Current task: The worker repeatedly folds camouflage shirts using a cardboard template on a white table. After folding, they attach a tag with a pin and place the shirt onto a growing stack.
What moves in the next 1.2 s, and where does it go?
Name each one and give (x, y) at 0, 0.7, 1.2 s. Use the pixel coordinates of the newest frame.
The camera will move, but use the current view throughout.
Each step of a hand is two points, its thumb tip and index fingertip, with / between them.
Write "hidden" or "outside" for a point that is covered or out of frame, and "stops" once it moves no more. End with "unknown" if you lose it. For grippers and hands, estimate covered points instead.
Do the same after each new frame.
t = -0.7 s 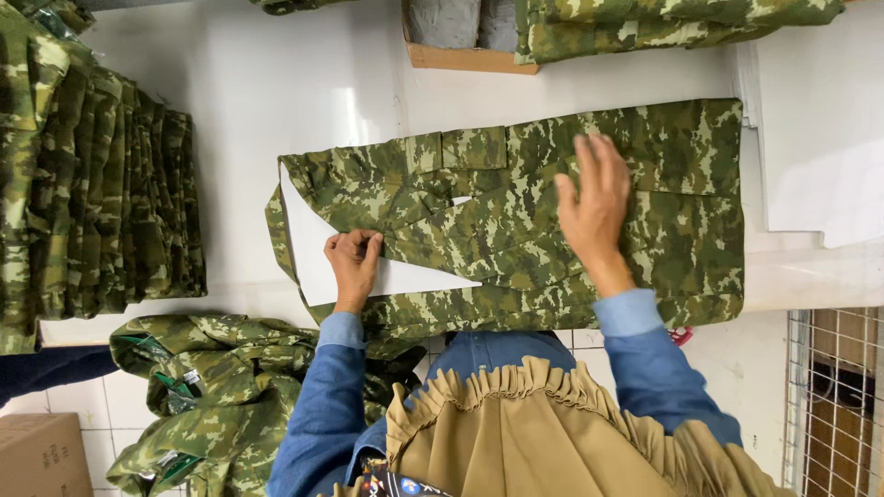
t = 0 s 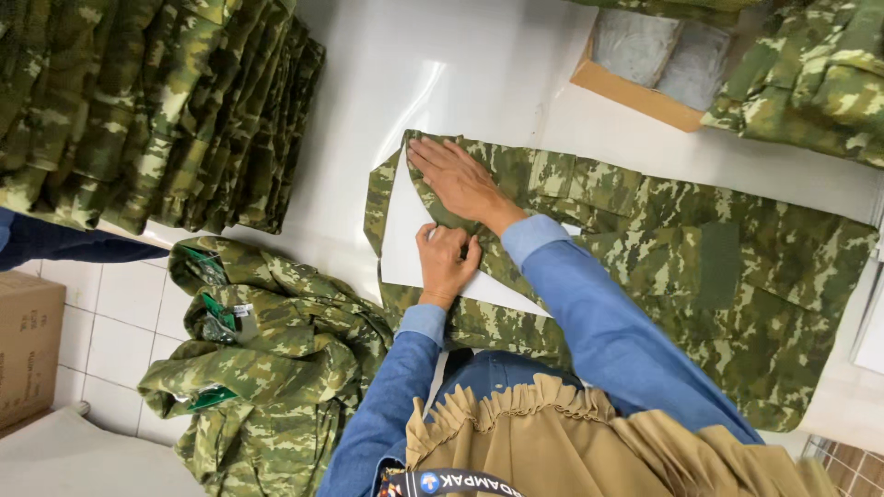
camouflage shirt: (608, 269) (616, 279) (613, 290)
left hand: (477, 243)/(468, 254) (486, 268)/(470, 270) (484, 267)/(466, 274)
right hand: (429, 177)/(404, 156) (496, 267)/(499, 231) (696, 307)/(744, 313)

